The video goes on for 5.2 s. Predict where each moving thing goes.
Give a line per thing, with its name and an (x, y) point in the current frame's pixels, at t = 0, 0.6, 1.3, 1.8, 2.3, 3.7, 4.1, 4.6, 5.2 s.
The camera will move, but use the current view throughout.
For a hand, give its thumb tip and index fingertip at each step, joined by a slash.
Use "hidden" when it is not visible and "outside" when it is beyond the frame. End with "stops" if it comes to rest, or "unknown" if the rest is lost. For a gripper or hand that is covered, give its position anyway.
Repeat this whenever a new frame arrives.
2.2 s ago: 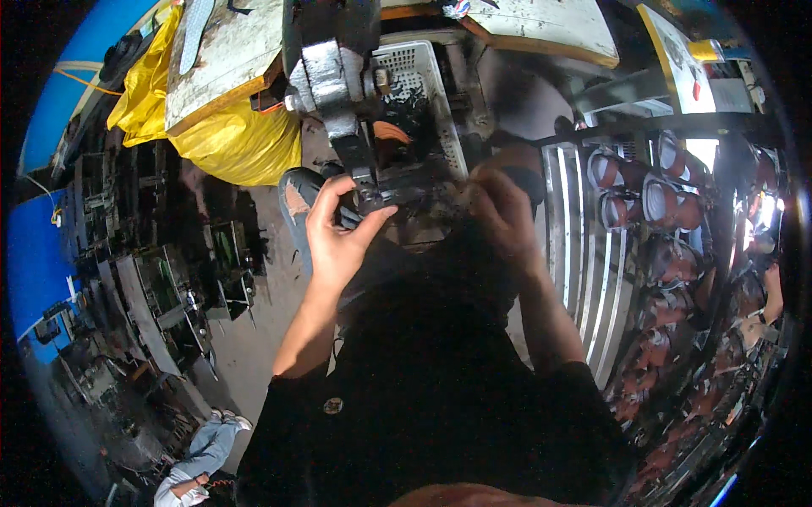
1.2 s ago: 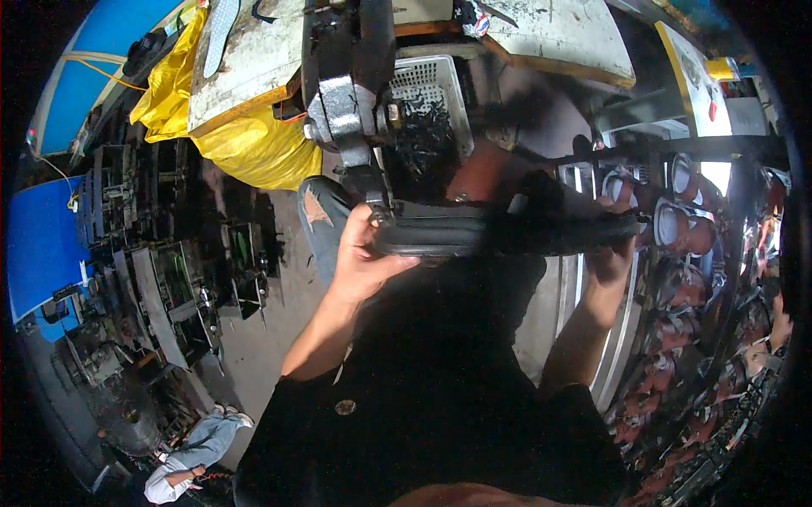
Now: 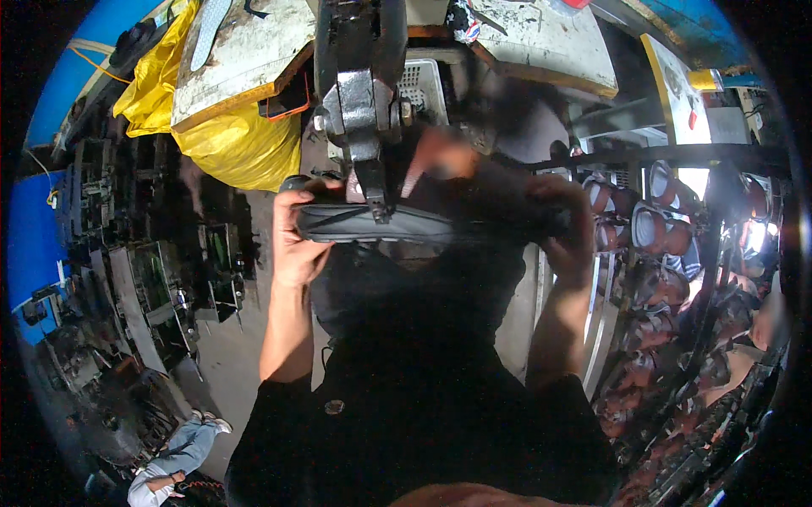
brown leather sandal with black sole: (434, 200) (365, 188) (347, 175) (383, 202) (418, 194) (437, 185) (445, 197) (369, 201) (376, 209)
left hand: (339, 242)/(306, 195) (283, 228)/(256, 189) (317, 219)/(289, 163) (383, 232)/(375, 205) (385, 235)/(363, 207) (379, 228)/(360, 188) (361, 216)/(362, 180) (303, 201)/(310, 169) (361, 236)/(356, 168)
right hand: (535, 234)/(543, 186) (458, 212)/(462, 178) (414, 228)/(423, 194) (421, 231)/(423, 198) (454, 221)/(469, 168) (505, 198)/(509, 157) (527, 229)/(546, 185) (476, 239)/(485, 212) (414, 241)/(415, 195)

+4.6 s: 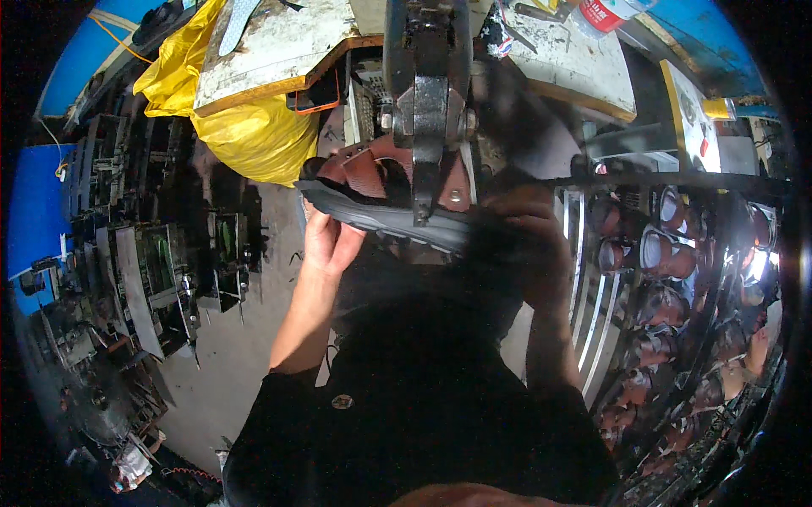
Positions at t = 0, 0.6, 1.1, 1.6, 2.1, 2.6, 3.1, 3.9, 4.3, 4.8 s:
brown leather sandal with black sole: (400, 203) (412, 211) (430, 211) (453, 203) (486, 209) (482, 208) (516, 236) (749, 246) (753, 236) hidden
brown leather sandal with black sole: hidden hidden hidden hidden hidden hidden hidden (731, 363) (731, 354) (518, 242)
left hand: (329, 196)/(337, 165) (389, 236)/(397, 169) (405, 237)/(394, 202) (418, 239)/(388, 194) (399, 242)/(388, 192) (408, 266)/(403, 204) (406, 269)/(422, 234) (443, 226)/(448, 201) (437, 246)/(443, 228) (429, 247)/(435, 203)
right hand: (498, 248)/(510, 223) (442, 246)/(449, 201) (438, 242)/(471, 170) (519, 233)/(520, 199) (560, 245)/(581, 213) (544, 211)/(568, 152) (584, 291)/(604, 207) (714, 295)/(735, 293) (707, 372)/(715, 376) (597, 269)/(606, 248)

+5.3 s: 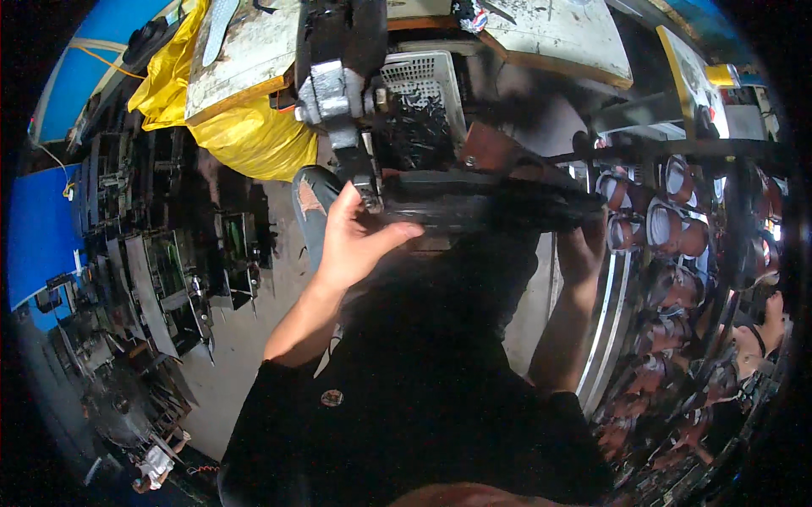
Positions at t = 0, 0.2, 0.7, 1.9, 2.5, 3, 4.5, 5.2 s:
brown leather sandal with black sole: (488, 188) (471, 182) (405, 176) (466, 196) (503, 178) (492, 167) (364, 179) (356, 198)
left hand: (416, 231)/(395, 180) (420, 232)/(398, 182) (396, 231)/(403, 204) (406, 227)/(390, 187) (414, 230)/(389, 173) (403, 218)/(377, 167) (315, 227)/(287, 197) (307, 247)/(280, 220)
right hand: (576, 225)/(586, 192) (563, 208)/(583, 176) (420, 230)/(432, 221) (553, 231)/(556, 191) (598, 221)/(614, 184) (598, 210)/(619, 168) (466, 193)/(472, 161) (428, 208)/(427, 194)

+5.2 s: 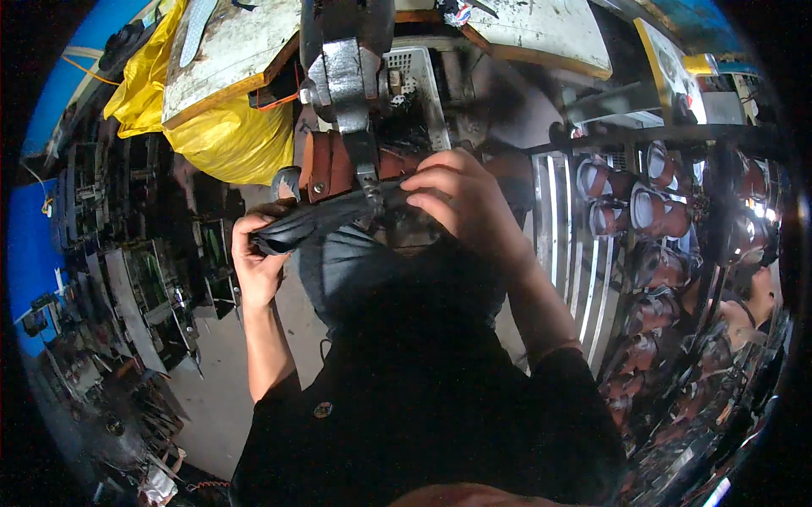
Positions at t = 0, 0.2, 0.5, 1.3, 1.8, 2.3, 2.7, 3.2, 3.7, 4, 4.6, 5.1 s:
brown leather sandal with black sole: (345, 193) (344, 195) (333, 196) (320, 202) (318, 210) (356, 189) (412, 175) (388, 176) (348, 174) (345, 170) (398, 179) (402, 180)
left hand: (293, 248)/(264, 220) (294, 247)/(266, 221) (294, 241)/(269, 210) (255, 243)/(230, 212) (257, 249)/(226, 216) (279, 233)/(258, 194) (307, 211)/(291, 171) (289, 206)/(270, 169) (279, 207)/(260, 175) (285, 203)/(272, 174) (375, 208)/(343, 145) (357, 205)/(335, 160)
right hand: (419, 200)/(418, 185) (415, 207)/(413, 193) (406, 217)/(408, 208) (463, 220)/(457, 203) (418, 220)/(420, 209) (472, 210)/(473, 169) (504, 213)/(510, 168) (476, 201)/(475, 161) (438, 197)/(441, 159) (423, 198)/(430, 164) (460, 209)/(469, 177) (440, 206)/(456, 171)

